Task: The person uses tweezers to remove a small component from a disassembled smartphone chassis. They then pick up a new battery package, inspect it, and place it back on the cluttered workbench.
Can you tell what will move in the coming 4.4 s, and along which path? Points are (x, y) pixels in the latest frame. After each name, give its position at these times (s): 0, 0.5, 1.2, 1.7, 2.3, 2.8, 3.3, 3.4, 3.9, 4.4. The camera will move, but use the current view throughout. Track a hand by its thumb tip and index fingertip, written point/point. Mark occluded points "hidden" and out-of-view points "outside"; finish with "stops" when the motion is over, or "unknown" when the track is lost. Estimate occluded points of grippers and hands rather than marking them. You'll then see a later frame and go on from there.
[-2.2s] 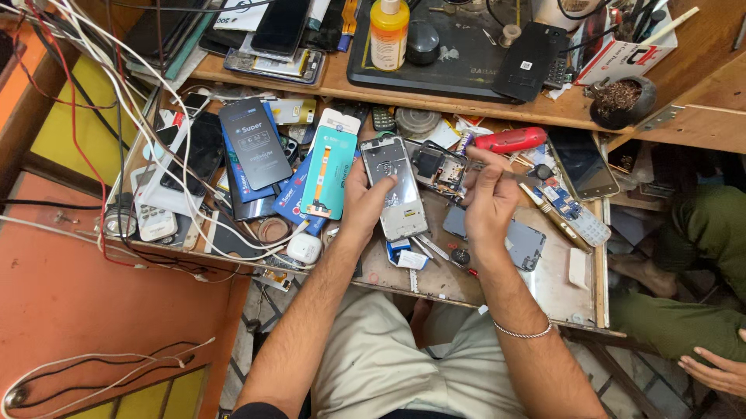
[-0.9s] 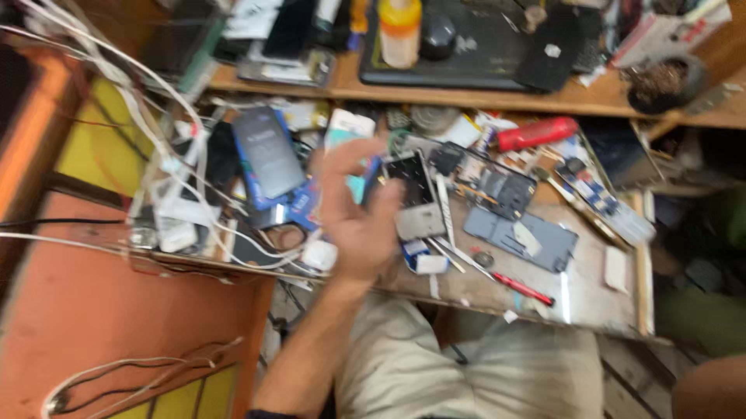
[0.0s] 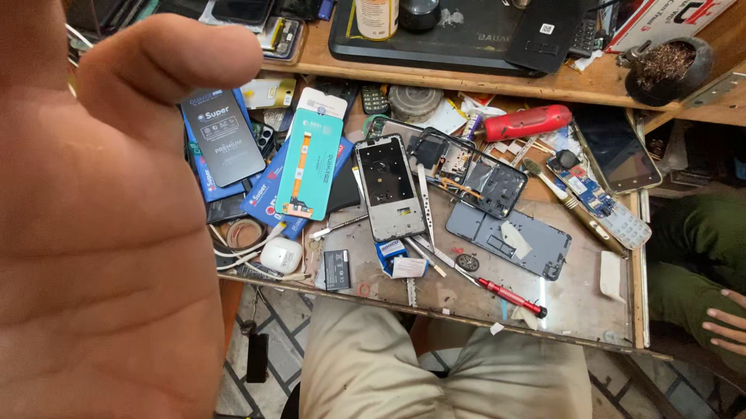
black smartphone with printed screen film: (223, 136) (223, 136) (223, 136) (223, 136) (223, 136) (201, 114) (196, 103) (198, 101) (285, 153) (306, 145)
left hand: (195, 179)/(192, 88) (214, 194)/(230, 107) (400, 228)/(426, 176) (438, 268)/(446, 215) (234, 135)/(188, 119) (244, 136)/(132, 81) (244, 140)/(154, 77) (251, 133)/(150, 70) (328, 179)/(245, 109) (307, 105)/(315, 101)
right hand: (683, 287)/(641, 277) (653, 267)/(635, 268) (449, 351)/(429, 246) (488, 160)/(485, 116) (486, 157)/(480, 152) (476, 160)/(470, 155) (463, 166)/(460, 160) (448, 161)/(444, 155) (322, 151)/(313, 138) (338, 145)/(330, 130)

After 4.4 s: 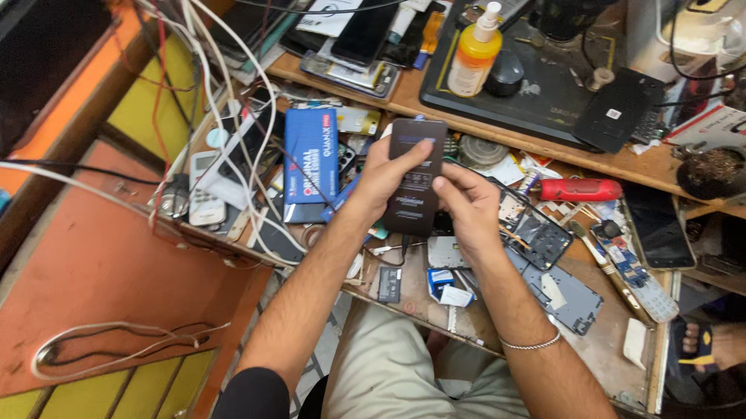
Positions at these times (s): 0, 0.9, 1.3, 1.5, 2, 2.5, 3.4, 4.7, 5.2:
right hand: (439, 182)/(433, 167) (440, 186)/(433, 189) stops

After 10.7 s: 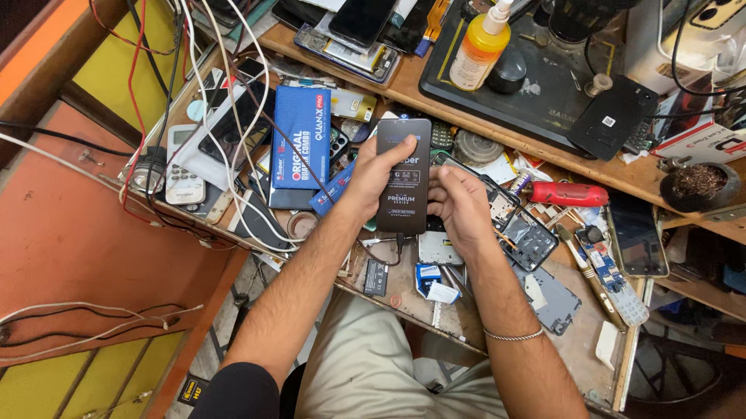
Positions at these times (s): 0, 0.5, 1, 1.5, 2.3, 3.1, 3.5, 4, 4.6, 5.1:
black smartphone with printed screen film: (403, 176) (408, 172) (409, 172) (405, 176) (407, 186) (403, 160) (427, 150) (413, 141) (407, 145) (407, 149)
left hand: (410, 138)/(414, 141) (367, 119)/(419, 135) (389, 122)/(420, 137) (413, 140)/(417, 141) (411, 144)/(422, 152) (393, 125)/(414, 129) (393, 130)/(449, 142) (378, 123)/(439, 135) (375, 127)/(428, 134) (376, 130)/(428, 138)
right hand: (443, 169)/(426, 174) (422, 182)/(422, 168) (423, 182)/(423, 167) (419, 188)/(421, 169) (435, 188)/(430, 184) (414, 190)/(414, 170) (427, 177)/(432, 158) (424, 181)/(457, 134) (445, 173)/(441, 139) (441, 178)/(439, 143)

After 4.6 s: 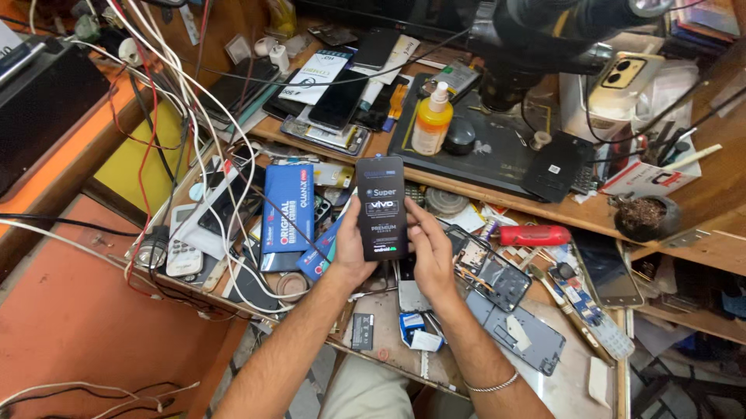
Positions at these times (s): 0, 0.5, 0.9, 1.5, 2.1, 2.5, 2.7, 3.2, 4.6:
right hand: (415, 228)/(408, 201) (413, 233)/(408, 204) (413, 234)/(410, 206) (416, 232)/(413, 206) (418, 231)/(418, 207) (413, 234)/(416, 206) (412, 233)/(415, 206) (413, 231)/(416, 205) (437, 220)/(414, 202)

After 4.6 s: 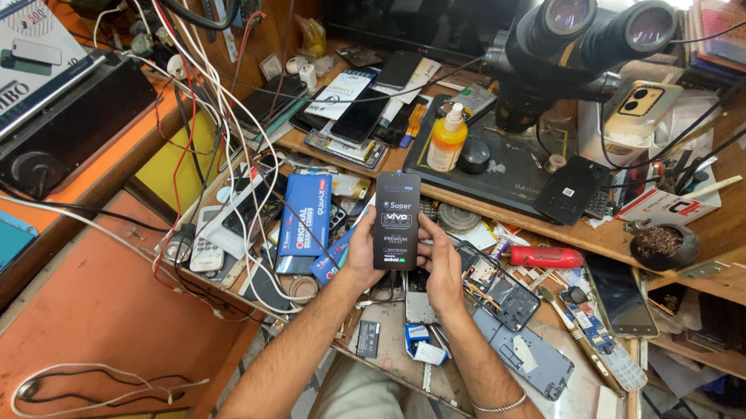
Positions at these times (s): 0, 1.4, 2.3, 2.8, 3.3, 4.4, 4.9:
right hand: (443, 234)/(423, 216) (398, 258)/(419, 217) (423, 242)/(420, 217) stops

